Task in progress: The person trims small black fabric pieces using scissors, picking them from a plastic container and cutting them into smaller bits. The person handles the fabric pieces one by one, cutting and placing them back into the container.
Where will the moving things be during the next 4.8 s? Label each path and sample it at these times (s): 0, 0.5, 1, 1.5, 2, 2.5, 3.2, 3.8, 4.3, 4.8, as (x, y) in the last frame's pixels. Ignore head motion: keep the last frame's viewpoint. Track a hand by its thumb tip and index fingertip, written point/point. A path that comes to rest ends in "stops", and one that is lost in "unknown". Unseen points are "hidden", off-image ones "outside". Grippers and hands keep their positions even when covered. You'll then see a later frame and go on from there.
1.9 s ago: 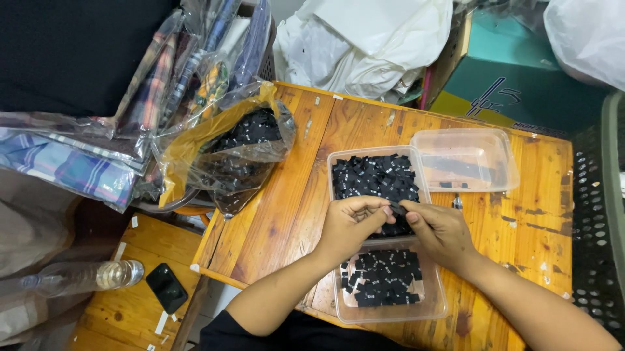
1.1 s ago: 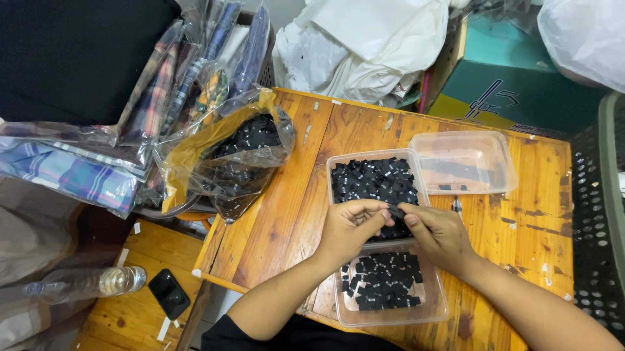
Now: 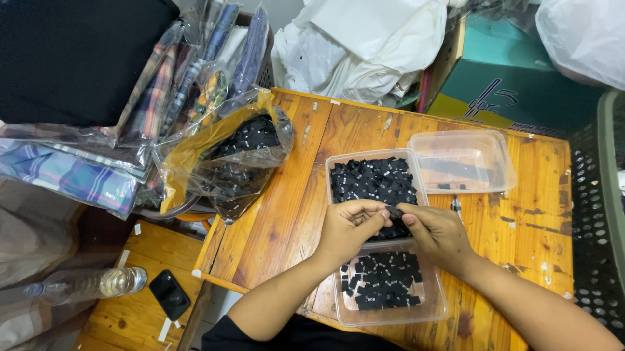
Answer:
small black thread snips: (397, 213) (420, 215) (431, 205) (432, 201) (429, 207) (424, 214) (435, 217) (431, 221) (404, 215) (400, 211)
small black fabric label: (390, 212) (393, 210) (396, 212) (389, 216) (395, 212) (396, 215) (402, 216) (398, 217) stops
left hand: (389, 214)/(391, 207) (391, 216)/(395, 198) (392, 219)/(395, 203) (385, 218)/(394, 205) (391, 219)/(394, 214) (394, 222)/(396, 217) (393, 219)/(401, 212) (393, 218)/(396, 217) stops
right hand: (411, 215)/(398, 206) (402, 216)/(398, 205) (415, 202)/(408, 198) (417, 199)/(411, 196) (409, 202)/(404, 202) (400, 213)/(397, 202) (411, 209)/(418, 208) (402, 219)/(404, 210) (418, 208)/(402, 230) (417, 205)/(409, 236)

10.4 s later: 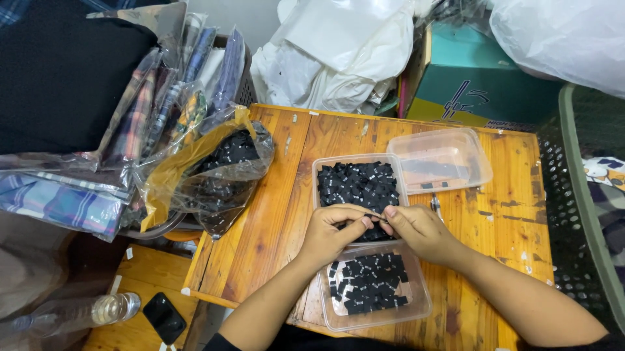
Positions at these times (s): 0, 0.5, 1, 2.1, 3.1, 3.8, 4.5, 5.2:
small black thread snips: (377, 215) (380, 213) (401, 216) (428, 201) (389, 221) (403, 251) (410, 247) (419, 228)
left hand: (371, 221)/(374, 224) (371, 220)/(374, 225) (379, 231)/(375, 231) (336, 204)/(344, 189) (356, 219)/(355, 216) (367, 230)/(367, 216) (369, 230)/(370, 214) (368, 232)/(373, 214)
right hand: (388, 201)/(394, 240) (390, 200)/(392, 237) (375, 221)/(372, 220) (412, 197)/(399, 212) (372, 212)/(376, 209) (382, 224)/(381, 223) (390, 221)/(389, 217) (388, 218)/(386, 218)

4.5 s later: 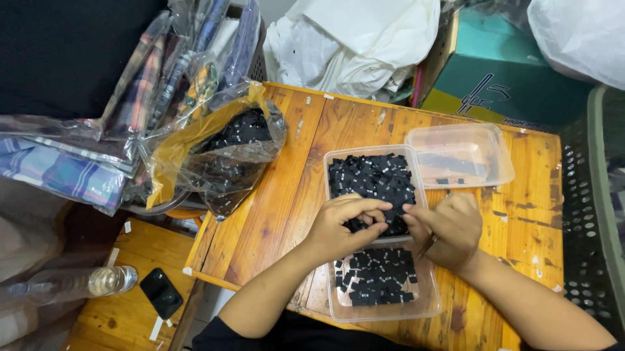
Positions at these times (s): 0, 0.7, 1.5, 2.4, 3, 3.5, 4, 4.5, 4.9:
small black thread snips: (428, 244) (440, 225) (441, 224) (412, 246) (409, 241) stops
small black fabric label: (395, 213) (397, 212) (394, 216) (389, 233) stops
left hand: (388, 224)/(391, 207) (386, 226)/(393, 207) (389, 220)/(386, 212) (392, 239)/(391, 245) (390, 234)/(392, 240) stops
right hand: (408, 215)/(407, 212) (407, 213)/(405, 213) (411, 211)/(406, 205) (401, 229)/(405, 253) (402, 225)/(407, 255) (401, 225)/(408, 253) (400, 226)/(408, 254) (398, 228)/(408, 256) (398, 228)/(402, 256)

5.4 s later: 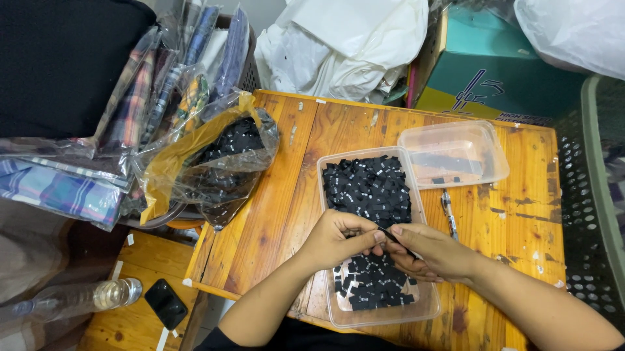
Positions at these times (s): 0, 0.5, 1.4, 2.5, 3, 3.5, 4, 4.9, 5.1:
small black thread snips: (399, 243) (400, 243) (400, 243) (399, 242) (399, 242) (400, 243) (398, 242) (424, 213) (424, 207)
right hand: (391, 229)/(400, 257) (393, 228)/(403, 255) (394, 226)/(404, 254) (392, 225)/(399, 254) (393, 226)/(401, 254) (393, 223)/(403, 252) (394, 225)/(401, 254) (405, 222)/(396, 219) (408, 216)/(397, 217)

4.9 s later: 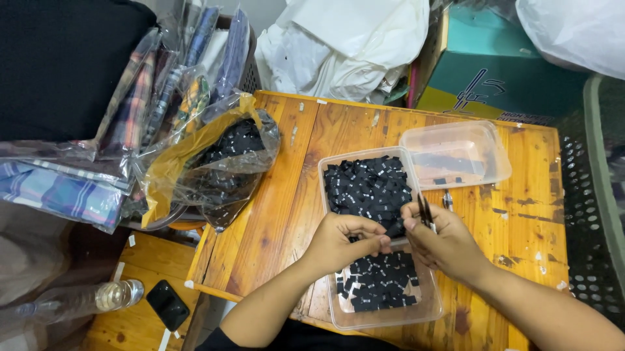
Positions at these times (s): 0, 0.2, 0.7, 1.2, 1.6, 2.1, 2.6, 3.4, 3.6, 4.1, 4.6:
small black thread snips: (426, 214) (426, 208) (422, 228) (430, 232) (426, 230) (419, 225) (418, 216) (400, 240) stops
left hand: (388, 243)/(391, 234) (388, 240)/(389, 234) (387, 241)/(393, 234) (382, 237)/(388, 234) (386, 239)/(391, 237) (386, 239)/(388, 240) (381, 227)/(384, 223) stops
right hand: (407, 223)/(398, 220) (410, 217)/(399, 218) (398, 236)/(393, 238) (398, 238)/(404, 226) (399, 232)/(397, 230) (400, 227)/(397, 239) (404, 226)/(397, 225) (399, 226)/(396, 256) (399, 225)/(397, 256) (401, 218)/(396, 255) (400, 218)/(399, 255)

